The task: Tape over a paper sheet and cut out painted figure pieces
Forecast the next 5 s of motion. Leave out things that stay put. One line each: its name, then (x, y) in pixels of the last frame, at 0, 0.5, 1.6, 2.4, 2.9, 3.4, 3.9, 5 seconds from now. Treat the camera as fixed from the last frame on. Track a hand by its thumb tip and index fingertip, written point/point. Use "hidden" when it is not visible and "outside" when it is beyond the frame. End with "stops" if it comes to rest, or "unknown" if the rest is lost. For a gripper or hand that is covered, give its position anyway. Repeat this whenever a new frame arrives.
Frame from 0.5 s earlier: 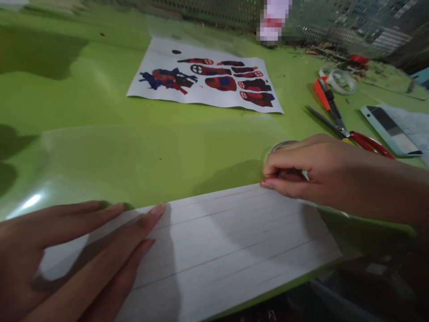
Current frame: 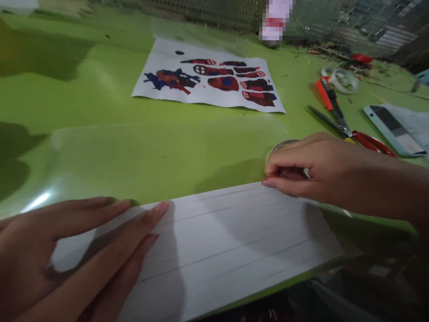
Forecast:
thin white tape roll: (287, 150) (287, 149) hidden hidden hidden (304, 173) (323, 173) (316, 170)
right hand: (266, 182)/(278, 190) (263, 182)/(278, 192) (297, 180)/(307, 195) (295, 180)/(312, 191) (291, 180)/(311, 188) (293, 177)/(315, 182) (318, 174)/(305, 179) (305, 179)/(290, 172)

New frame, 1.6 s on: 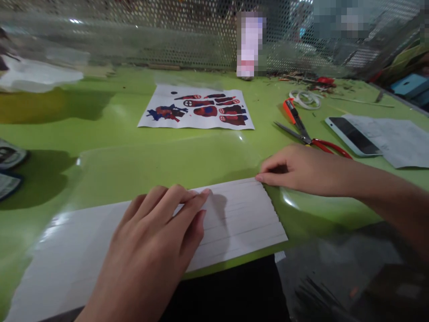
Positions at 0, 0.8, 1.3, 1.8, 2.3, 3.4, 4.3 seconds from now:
thin white tape roll: hidden hidden hidden (264, 173) (278, 172) (274, 170) (284, 168)
left hand: (197, 213)/(209, 196) (198, 214)/(208, 198) (196, 212)/(207, 197) (250, 199)/(248, 197) (251, 199)/(250, 193) (250, 196)/(254, 185) (247, 199)/(253, 189)
right hand: (256, 178)/(268, 190) (260, 180)/(274, 188) (258, 180)/(274, 186) (258, 177)/(272, 179) (274, 173)/(268, 178) (266, 178)/(257, 174) (275, 184)/(265, 184)

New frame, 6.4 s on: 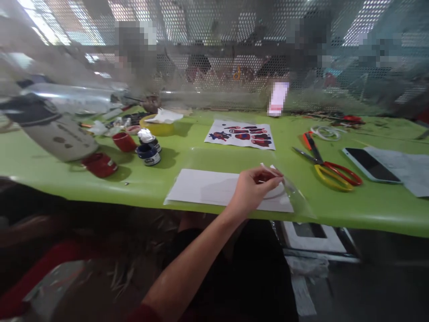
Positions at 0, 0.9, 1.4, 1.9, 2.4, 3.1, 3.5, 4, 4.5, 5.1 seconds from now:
thin white tape roll: (271, 185) (278, 185) (271, 186) (273, 185) (284, 154) (240, 162) (235, 167) (228, 169) (230, 162) (221, 169)
white lined sheet with clear plastic backing: (227, 190) (227, 190) (227, 190) (227, 190) (222, 187) (254, 190) (259, 200) stops
left hand: (285, 180)/(279, 180) (284, 182)/(283, 182) (284, 183)/(283, 183) (278, 178)/(286, 179) (246, 182)/(253, 174) (201, 189)/(209, 181) (208, 181)/(213, 169) (206, 185)/(211, 169) (205, 182)/(207, 174) (206, 181)/(207, 176)

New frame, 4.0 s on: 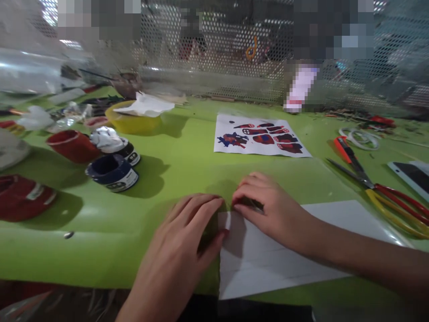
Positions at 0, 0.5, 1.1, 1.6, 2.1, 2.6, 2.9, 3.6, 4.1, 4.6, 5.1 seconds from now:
thin white tape roll: (253, 203) (257, 191) (242, 203) (243, 203) (241, 203) (242, 207) (242, 208) (246, 206) hidden hidden hidden
left hand: (218, 229)/(226, 204) (217, 227)/(221, 213) (220, 225)/(220, 216) (219, 225)/(220, 216) (219, 228)/(220, 226) (220, 230)/(222, 225) (219, 228)/(223, 227) (219, 228)/(223, 225) (217, 226)/(221, 214) stops
right hand: (234, 204)/(234, 210) (226, 204)/(228, 215) (223, 205)/(225, 213) (224, 206)/(224, 214) (223, 206)/(222, 213) (225, 208)/(223, 214) (226, 211)/(224, 213) (226, 207)/(228, 215) (225, 206)/(231, 219) stops

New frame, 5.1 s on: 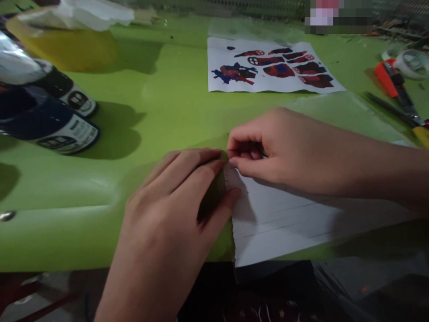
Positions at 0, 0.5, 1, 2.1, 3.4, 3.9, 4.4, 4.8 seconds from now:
thin white tape roll: hidden hidden hidden (296, 157) (301, 136) stops
left hand: (229, 183)/(232, 171) (230, 183)/(235, 176) (231, 189)/(235, 192) (228, 185)/(230, 189) (226, 187)/(233, 183) (225, 187)/(233, 185) (225, 187)/(233, 178) (233, 188)/(239, 166)
right hand: (238, 162)/(246, 174) (236, 162)/(247, 174) (237, 163)/(246, 172) (273, 169)/(256, 157) (295, 159)/(272, 158) (296, 157)/(269, 156) stops

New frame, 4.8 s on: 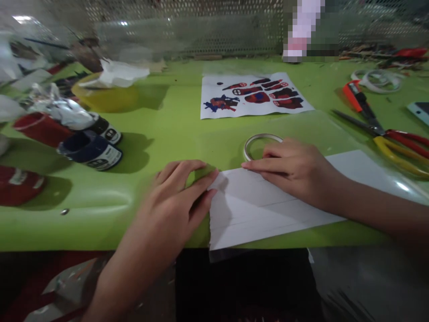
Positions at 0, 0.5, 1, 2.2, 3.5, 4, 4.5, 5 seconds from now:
thin white tape roll: (264, 149) (264, 152) (274, 153) hidden (331, 158) (332, 159) (331, 159) (335, 159)
left hand: (210, 191)/(217, 175) (242, 190)/(245, 185) (221, 194)/(229, 185) (220, 191)/(215, 197) unknown
right hand: (258, 168)/(242, 166) (256, 169)/(243, 165) (278, 170)/(274, 172) unknown

